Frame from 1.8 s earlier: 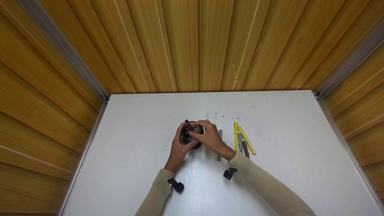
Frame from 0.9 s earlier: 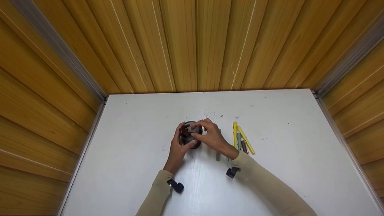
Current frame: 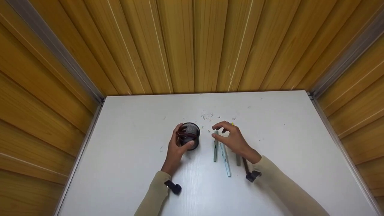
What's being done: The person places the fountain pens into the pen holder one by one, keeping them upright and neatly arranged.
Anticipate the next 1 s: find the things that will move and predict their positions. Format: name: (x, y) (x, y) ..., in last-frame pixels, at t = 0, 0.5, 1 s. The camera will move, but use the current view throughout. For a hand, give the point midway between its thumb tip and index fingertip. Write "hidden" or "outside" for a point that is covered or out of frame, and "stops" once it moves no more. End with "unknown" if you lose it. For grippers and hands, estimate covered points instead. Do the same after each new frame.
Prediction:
right hand: (215, 134) (226, 135) (236, 136)

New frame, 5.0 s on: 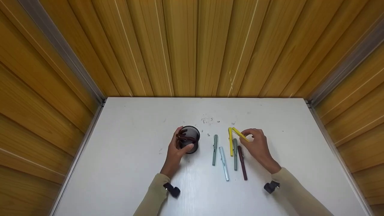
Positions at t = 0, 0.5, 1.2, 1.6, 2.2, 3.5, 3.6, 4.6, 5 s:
yellow fountain pen: (245, 138) (243, 137) (241, 135) (238, 133) (234, 132) (219, 127) (218, 127) (204, 127) (198, 128)
right hand: (244, 138) (242, 137) (240, 135) (238, 133) (234, 133) (220, 129) (219, 129) (205, 128) (199, 129)

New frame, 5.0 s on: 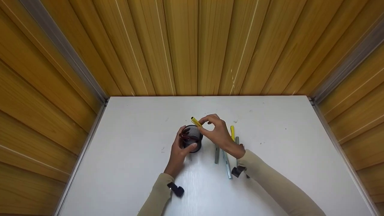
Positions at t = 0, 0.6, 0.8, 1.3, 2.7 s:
yellow fountain pen: (200, 126) (194, 127) (191, 128) (190, 135) (189, 139)
right hand: (201, 127) (194, 128) (192, 130) (191, 136) (196, 137)

